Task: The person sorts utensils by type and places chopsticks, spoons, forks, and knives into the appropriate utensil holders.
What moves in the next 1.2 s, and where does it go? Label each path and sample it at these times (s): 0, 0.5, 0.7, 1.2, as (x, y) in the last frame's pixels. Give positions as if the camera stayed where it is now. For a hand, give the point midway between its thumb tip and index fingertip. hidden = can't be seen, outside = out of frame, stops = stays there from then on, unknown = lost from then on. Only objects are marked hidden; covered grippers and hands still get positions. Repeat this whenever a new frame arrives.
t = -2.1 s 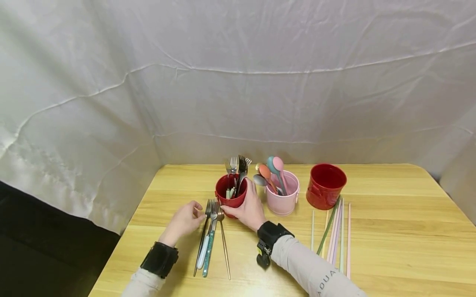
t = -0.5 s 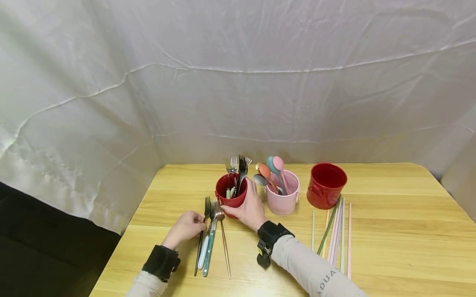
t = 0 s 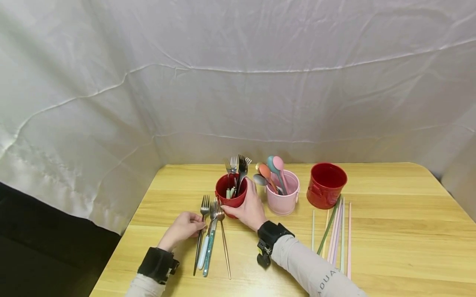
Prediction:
black fork: (201, 233) (198, 225) (197, 216) (201, 178)
left hand: (206, 225) (203, 218) (202, 209) (206, 174)

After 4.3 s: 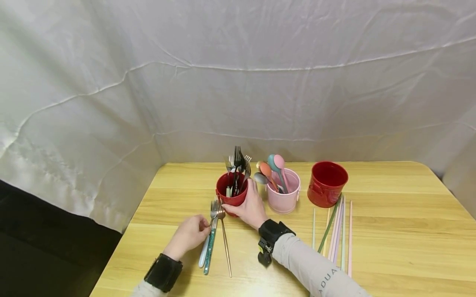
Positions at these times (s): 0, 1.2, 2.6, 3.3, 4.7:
fork with pale blue handle: (207, 237) (198, 233) (196, 232) (196, 206) (231, 177)
left hand: (211, 229) (203, 228) (201, 225) (200, 201) (232, 168)

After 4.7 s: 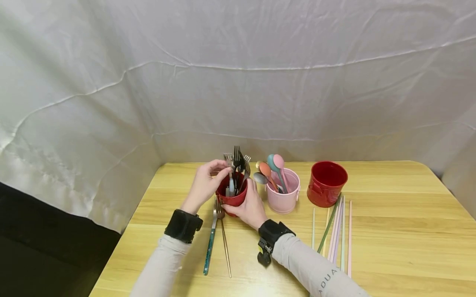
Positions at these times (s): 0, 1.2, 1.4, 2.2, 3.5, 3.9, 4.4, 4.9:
fork with teal handle: (212, 237) (212, 237) (212, 237) (212, 237) (211, 236) (204, 234) (198, 232) (196, 232)
left hand: (231, 168) (214, 188) (211, 194) (210, 219) (215, 227) (208, 226) (202, 227) (201, 230)

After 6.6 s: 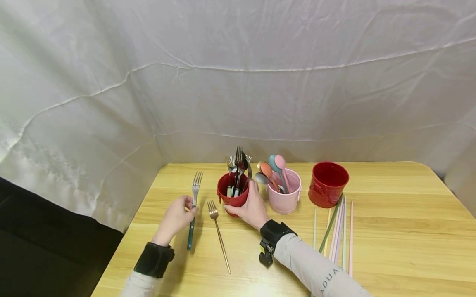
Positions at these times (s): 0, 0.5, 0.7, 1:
fork with teal handle: (193, 210) (205, 176) (214, 162) (222, 158)
left hand: (197, 207) (209, 174) (218, 162) (226, 156)

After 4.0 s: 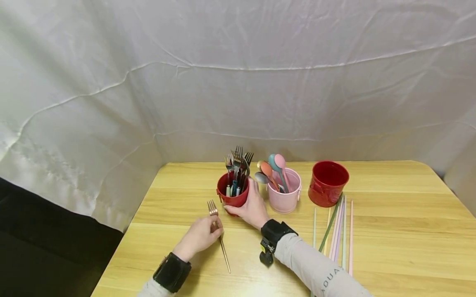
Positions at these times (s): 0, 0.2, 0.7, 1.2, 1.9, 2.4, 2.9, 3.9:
gold fork: (220, 235) (220, 235) (215, 236) (208, 236) (209, 235) (209, 226) (208, 213) (209, 149)
left hand: (223, 231) (223, 232) (220, 234) (214, 233) (215, 231) (213, 222) (209, 209) (213, 150)

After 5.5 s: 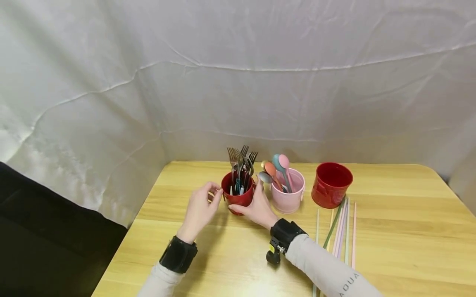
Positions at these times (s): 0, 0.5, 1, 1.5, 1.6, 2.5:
left hand: (224, 191) (250, 206) (305, 208) (337, 179) (338, 177) (331, 174)
right hand: (245, 188) (263, 203) (319, 217) (362, 226) (361, 228) (356, 240)

